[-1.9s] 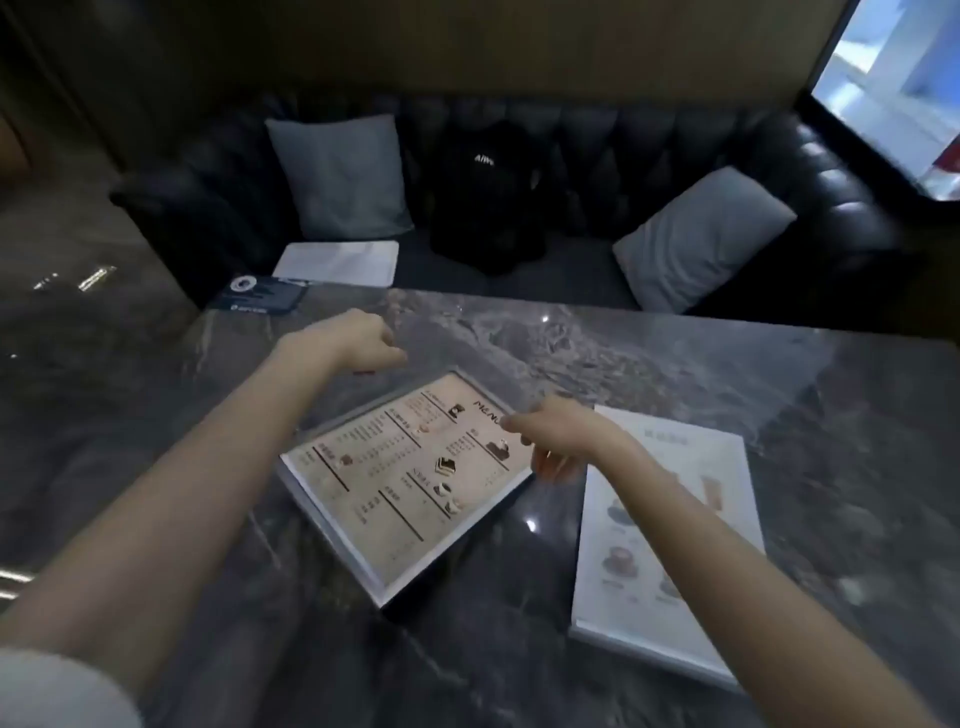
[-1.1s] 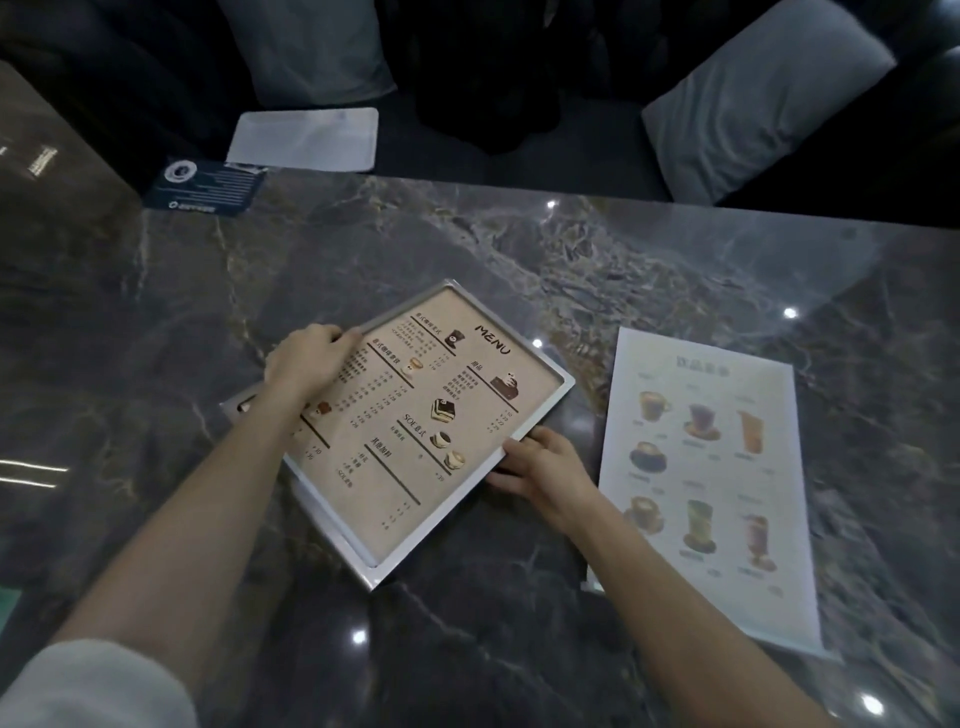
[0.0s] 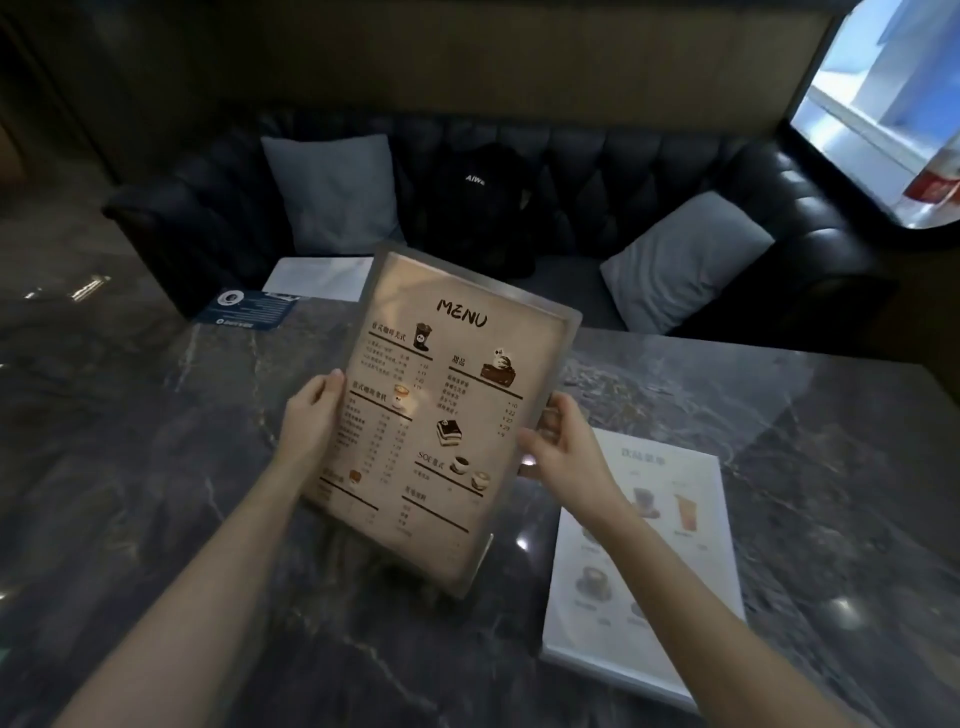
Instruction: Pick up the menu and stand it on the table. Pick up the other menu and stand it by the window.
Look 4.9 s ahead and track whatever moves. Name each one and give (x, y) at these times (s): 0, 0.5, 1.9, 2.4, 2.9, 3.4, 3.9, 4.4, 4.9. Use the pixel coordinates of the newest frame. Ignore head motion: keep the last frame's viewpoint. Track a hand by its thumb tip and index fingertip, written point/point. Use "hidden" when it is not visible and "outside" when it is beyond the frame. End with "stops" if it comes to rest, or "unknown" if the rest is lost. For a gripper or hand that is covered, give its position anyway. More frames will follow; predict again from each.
brown menu in metal frame stand: (435, 417) (442, 426) (412, 438) stops
white drinks menu in acrylic stand: (642, 555) (642, 555) (642, 555) (647, 559) (658, 562) (753, 525) outside outside outside
left hand: (341, 371)/(359, 397) (348, 396)/(369, 411) (511, 539)/(508, 511) (576, 597)/(551, 564) (580, 603)/(564, 577) (652, 535)/(634, 527) (907, 542)/(885, 530) outside outside
right hand: (519, 427)/(523, 395) (522, 452)/(522, 416) (656, 504)/(647, 487) (722, 648)/(743, 614) (724, 675)/(743, 644) (794, 669)/(813, 620) outside outside outside

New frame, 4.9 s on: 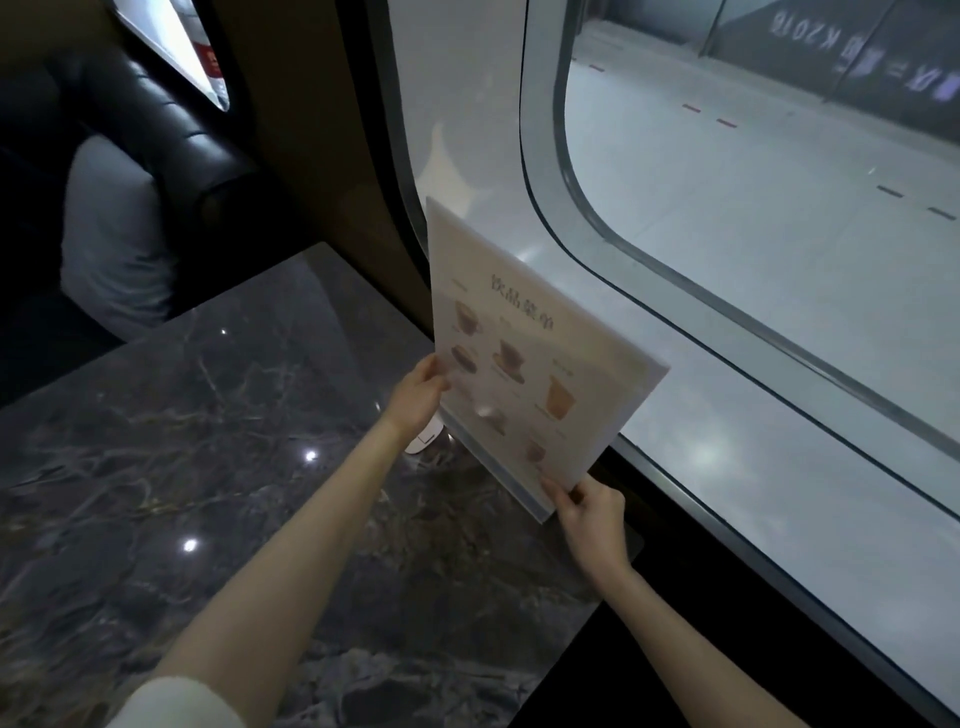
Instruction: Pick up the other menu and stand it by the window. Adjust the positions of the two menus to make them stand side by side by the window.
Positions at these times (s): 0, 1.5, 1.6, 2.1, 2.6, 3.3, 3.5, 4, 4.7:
brown menu in metal frame stand: outside outside outside outside outside outside outside outside (64, 508)
white drinks menu in acrylic stand: (518, 372) (538, 367) stops
left hand: (446, 383)/(454, 354) (144, 570)/(154, 528) (34, 644)/(45, 582) outside outside outside outside outside outside/(6, 489)
right hand: (546, 478)/(550, 483) (240, 552)/(259, 507) (138, 597)/(159, 534) outside outside outside outside outside (149, 592)/(118, 581)

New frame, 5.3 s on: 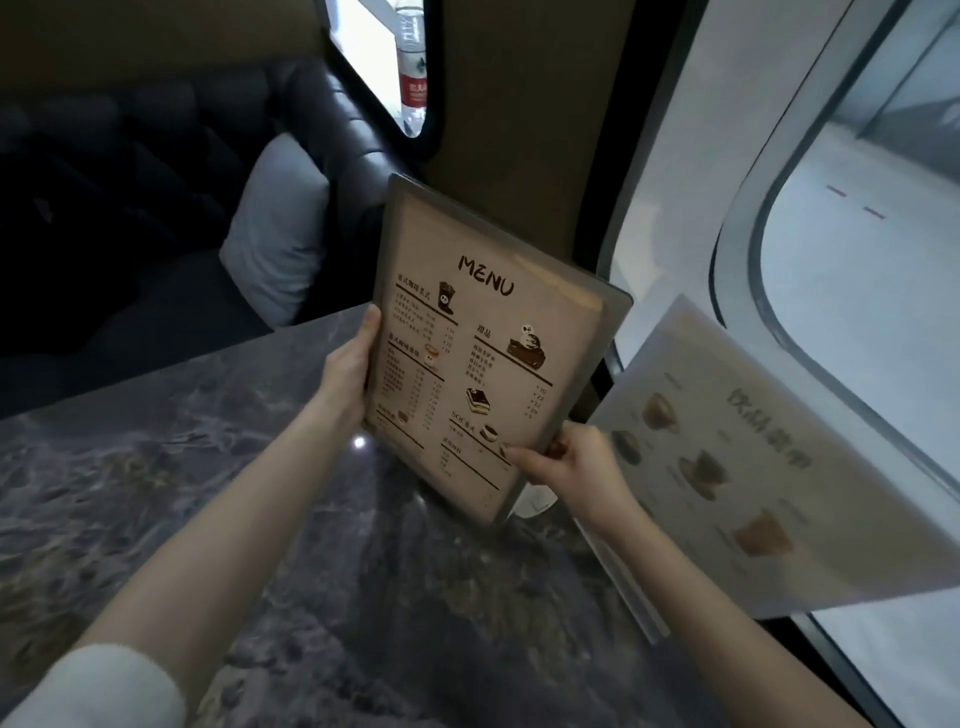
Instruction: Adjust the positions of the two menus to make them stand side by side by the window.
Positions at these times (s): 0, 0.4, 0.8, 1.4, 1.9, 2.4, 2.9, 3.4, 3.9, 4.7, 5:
brown menu in metal frame stand: (473, 360) (499, 325) (504, 324) (508, 328) (499, 334) (500, 336) (504, 331) (520, 323) (537, 316) stops
left hand: (382, 306)/(406, 330) (433, 267)/(449, 291) (446, 262)/(459, 285) (450, 267)/(446, 285) (473, 391)/(478, 391) (474, 404)/(475, 406) (473, 400)/(492, 409) (486, 394)/(504, 400) (503, 385)/(523, 395) (577, 432)/(572, 413) (603, 505)/(579, 463)
right hand: (510, 451)/(510, 430) (521, 402)/(525, 385) (519, 395)/(525, 379) (514, 403)/(524, 385) (518, 385)/(513, 378) (582, 256)/(590, 232) (575, 260)/(584, 275) (593, 249)/(599, 261) (616, 243)/(623, 256) (680, 256)/(674, 272) (787, 338)/(767, 353)

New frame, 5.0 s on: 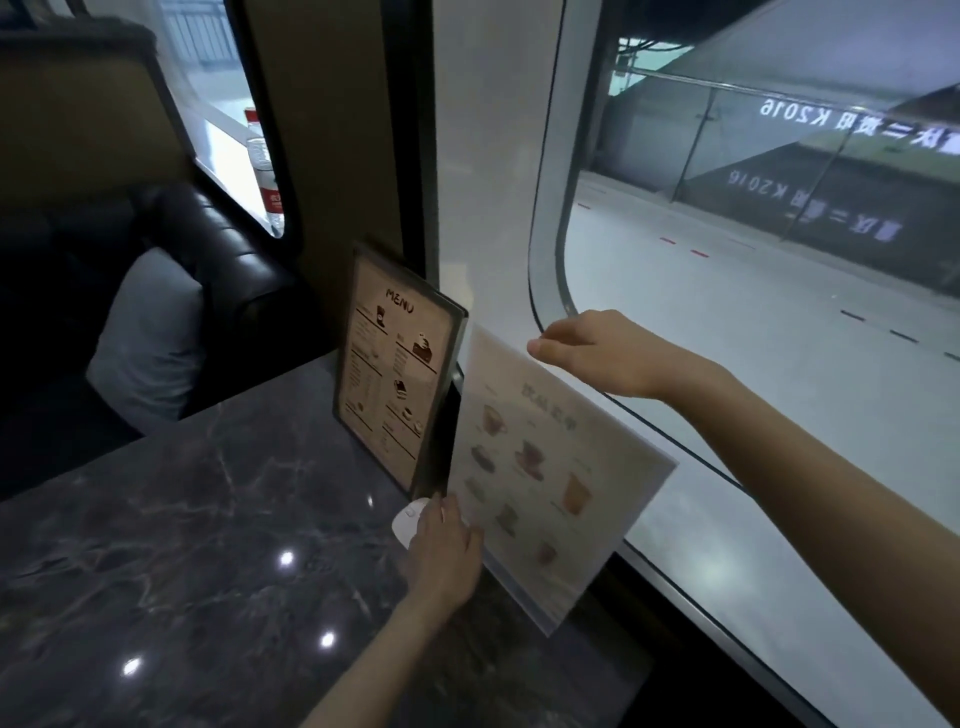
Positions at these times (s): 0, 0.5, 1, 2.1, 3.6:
white drinks menu in acrylic stand: (535, 477) (529, 480) (509, 468) stops
left hand: (474, 516)/(454, 487) (512, 591)/(489, 541) (478, 582)/(463, 531) (480, 580)/(469, 533) (476, 571)/(470, 533)
right hand: (526, 335)/(534, 352) (573, 392)/(596, 413) (561, 375)/(583, 402) (537, 377)/(552, 396) (549, 365)/(548, 370)

